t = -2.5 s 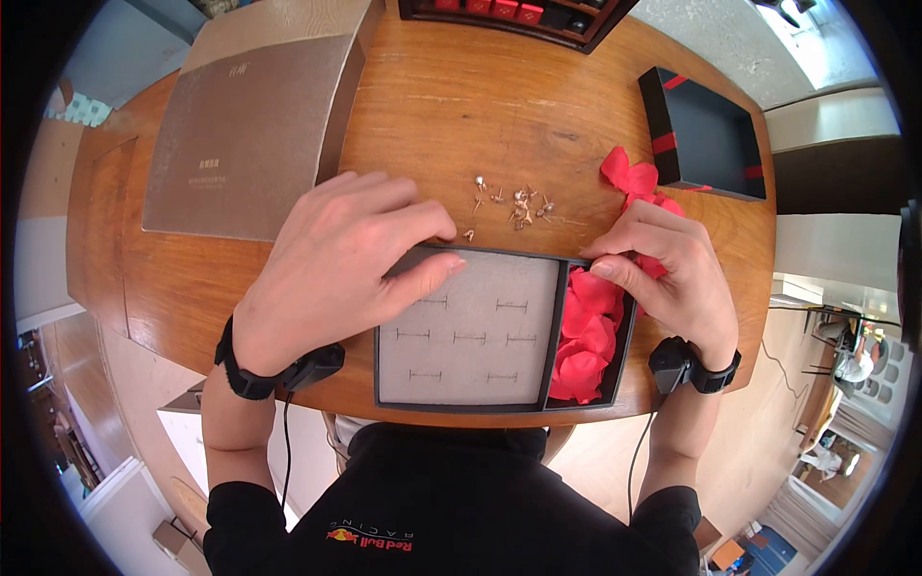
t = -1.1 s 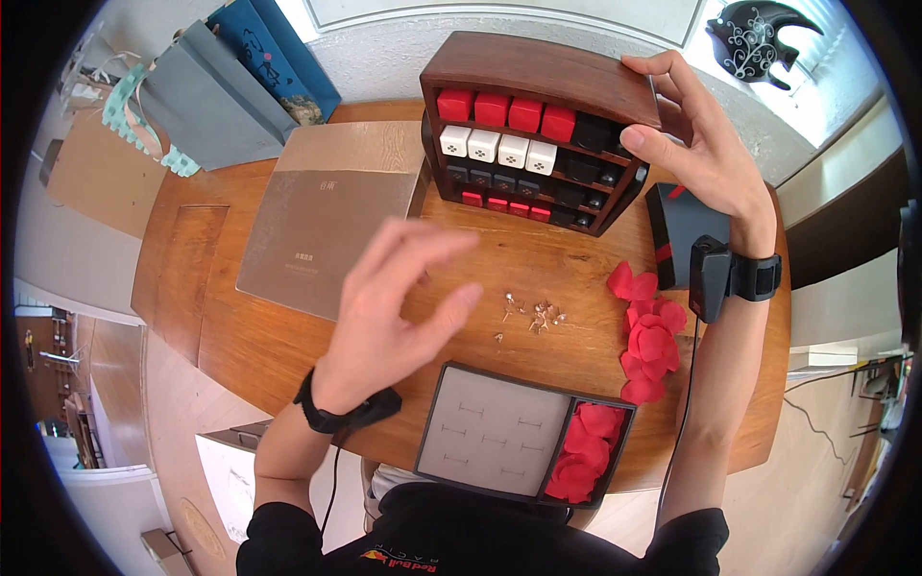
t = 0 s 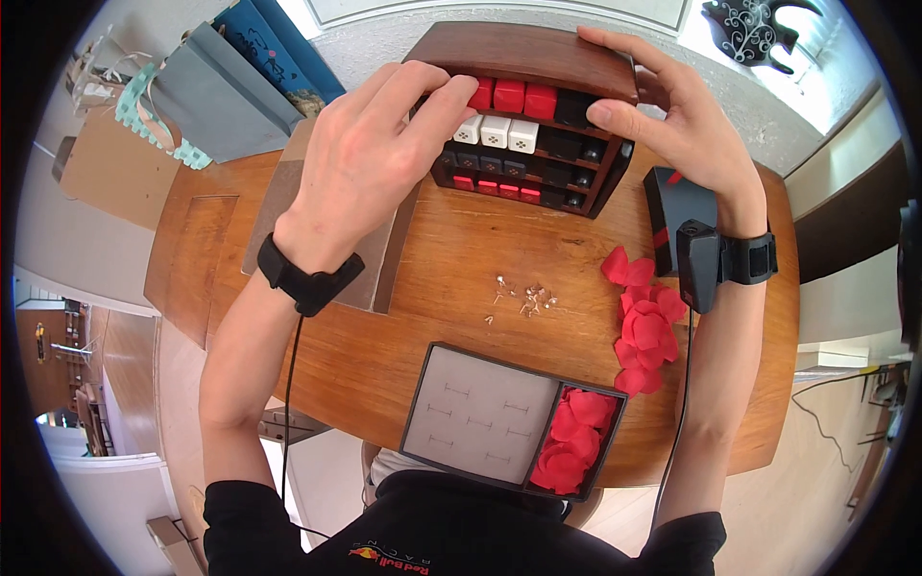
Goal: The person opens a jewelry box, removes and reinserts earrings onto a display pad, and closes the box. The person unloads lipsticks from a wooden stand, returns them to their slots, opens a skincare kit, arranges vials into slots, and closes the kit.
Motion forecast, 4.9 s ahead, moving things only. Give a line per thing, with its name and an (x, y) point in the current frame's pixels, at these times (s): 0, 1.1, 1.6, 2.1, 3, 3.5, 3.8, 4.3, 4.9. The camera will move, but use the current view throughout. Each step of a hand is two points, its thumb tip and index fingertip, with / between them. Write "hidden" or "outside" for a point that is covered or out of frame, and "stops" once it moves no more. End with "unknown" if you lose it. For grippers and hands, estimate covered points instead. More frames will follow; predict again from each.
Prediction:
red lipstick with silver band: hidden (461, 219) (439, 216) hidden hidden hidden hidden (437, 223) (437, 223)
red lipstick with silver band: (480, 94) (484, 229) (474, 218) hidden hidden hidden hidden (476, 217) (476, 217)
slim red lipstick: (487, 186) (487, 186) (487, 186) hidden hidden (493, 189) (495, 198) (497, 214) (497, 216)
slim red lipstick: (509, 190) (509, 190) (509, 190) (509, 190) (517, 178) (516, 180) (514, 181) (518, 212) (525, 211)
left hand: (453, 111)/(462, 84) (450, 258)/(460, 235) (436, 257)/(451, 244) (493, 237)/(505, 188) (490, 225)/(505, 186) (500, 236)/(516, 182) (497, 211)/(508, 185) (484, 267)/(512, 236) (507, 263)/(506, 255)
right hand: (590, 115)/(584, 43) (596, 97)/(593, 31) (596, 91)/(595, 36) stops

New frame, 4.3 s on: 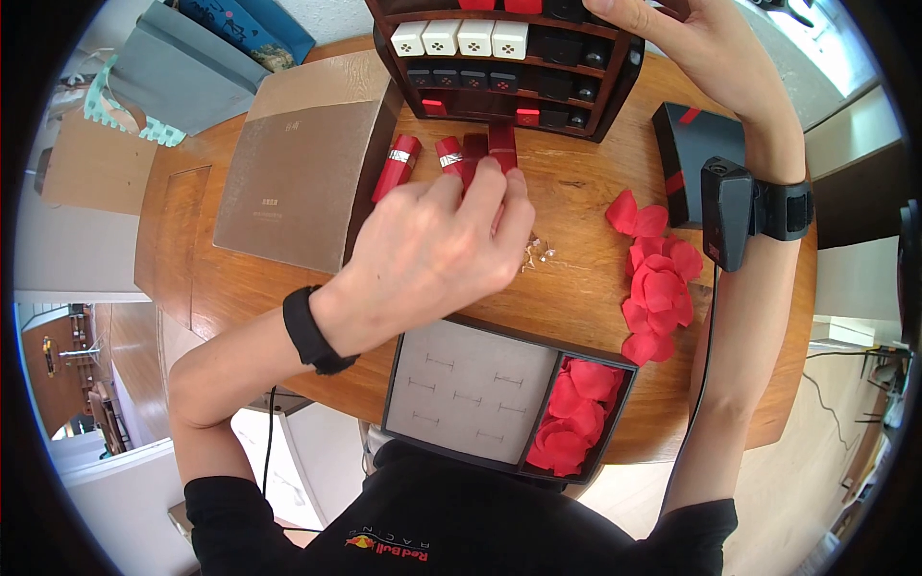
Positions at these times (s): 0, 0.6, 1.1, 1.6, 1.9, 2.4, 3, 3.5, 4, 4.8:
slim red lipstick: (475, 151) (478, 155) (479, 164) (481, 174) stops
slim red lipstick: (501, 147) (511, 147) (510, 154) (509, 162) stops
black bullet-shaped lipstick: (585, 91) (585, 91) (541, 105) (493, 124) (464, 137) (428, 168) hidden hidden (418, 189) (418, 189)
black rectangular lipstick: (558, 48) (558, 48) (558, 48) (558, 48) (558, 48) (558, 48) (539, 64) (521, 81) (554, 165) (549, 178)
left hand: (464, 216)/(496, 177) (494, 210)/(492, 200) (555, 134)/(566, 90) (566, 132)/(554, 124) (443, 161)/(431, 153) (412, 220)/(404, 197) (545, 86)/(571, 41) (543, 105)/(544, 87) (538, 215)/(565, 199) (412, 63)/(419, 24)

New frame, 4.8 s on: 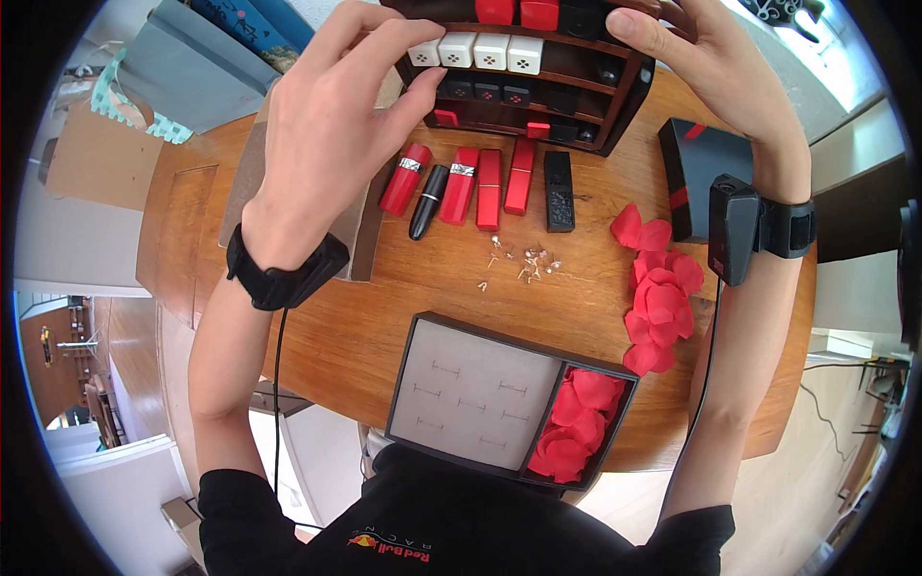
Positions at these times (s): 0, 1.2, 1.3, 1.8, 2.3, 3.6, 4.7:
white square lipstick: (424, 52) (436, 147) (450, 164) (470, 177) (466, 165) (458, 215) (458, 215)
white square lipstick: (457, 50) (472, 164) (489, 176) (504, 175) stops
left hand: (428, 73)/(437, 35) (420, 203)/(436, 169) (436, 213)/(454, 193) (466, 226)/(483, 203) (458, 215)/(486, 181) (437, 146)/(451, 91) (475, 105)/(475, 86)

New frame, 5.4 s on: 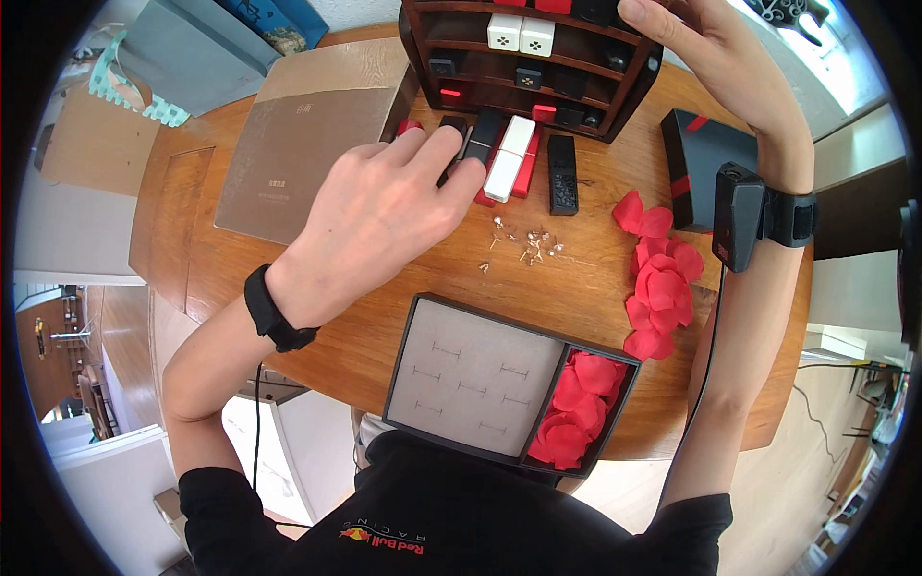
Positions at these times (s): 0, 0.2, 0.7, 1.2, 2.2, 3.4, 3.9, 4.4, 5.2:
dark navy square lipstick: (451, 138) (449, 141) (437, 162) stops
brown skincare kit box: (310, 144) (310, 144) (310, 144) (287, 167) (255, 223) (287, 223) (272, 242) stops
left hand: (439, 184)/(444, 170) (441, 204)/(442, 183) (350, 273)/(349, 202) (345, 273)/(346, 244) (280, 334)/(276, 313) (117, 270)/(126, 262) (194, 270)/(179, 252) (284, 288)/(263, 259) (255, 266)/(249, 256)
right hand: (618, 1)/outside (616, 2)/outside outside outside (477, 274)/(459, 199) (364, 306)/(331, 266) (359, 254)/(318, 209) (316, 247)/(289, 214) (309, 231)/(283, 217)

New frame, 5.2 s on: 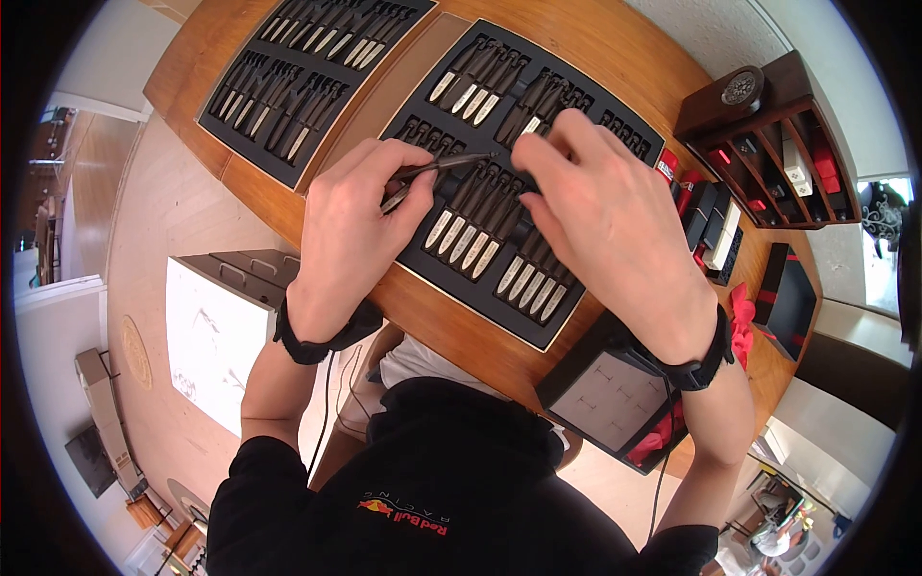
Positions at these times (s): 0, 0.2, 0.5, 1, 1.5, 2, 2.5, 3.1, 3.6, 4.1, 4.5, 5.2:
dark vial with silver label: (439, 164) (440, 169) (423, 193) (414, 196) (427, 196) stops
bunch of dark vials with silver labels: (477, 219) (477, 219) (469, 222) (476, 226) (487, 226) (490, 228) (498, 224) (497, 230) (495, 232) (501, 220) stops
left hand: (423, 175)/(419, 157) (425, 181)/(422, 160) (426, 203)/(430, 175) (421, 198)/(427, 164) (435, 216)/(438, 175) stops
right hand: (553, 186)/(543, 155) (498, 219)/(477, 189) (497, 228)/(470, 182) (499, 224)/(478, 187) (524, 221)/(496, 193) (513, 217)/(489, 187) (515, 226)/(497, 188) (530, 221)/(499, 194) (530, 224)/(494, 196) (522, 228)/(505, 189) (525, 224)/(497, 192) (536, 223)/(505, 194)

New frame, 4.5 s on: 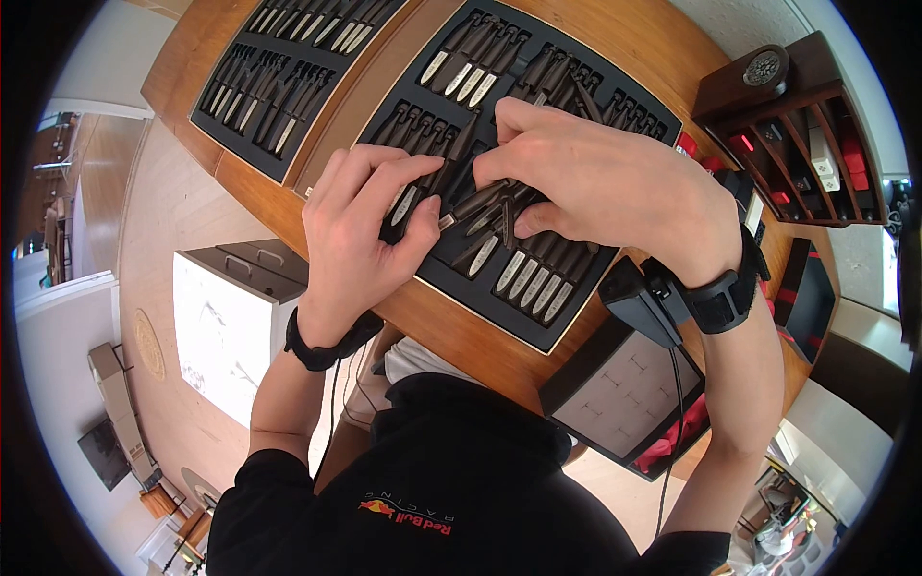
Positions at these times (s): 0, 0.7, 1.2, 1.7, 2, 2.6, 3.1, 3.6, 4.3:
dark vial with silver label: (418, 186) (415, 187) (416, 186) (416, 187) (417, 188) (417, 189) (407, 183) (397, 189) (394, 190)
bunch of dark vials with silver labels: (493, 213) (495, 213) (486, 209) (493, 215) (493, 209) (500, 209) (484, 198) (440, 182) (439, 184)
right hand: (526, 215)/(494, 180) (538, 214)/(503, 182) (524, 210)/(497, 173) (536, 204)/(505, 179) (526, 197)/(504, 164) (536, 203)/(509, 172) (509, 197)/(485, 153) (470, 153)/(446, 110) (442, 159)/(428, 121)

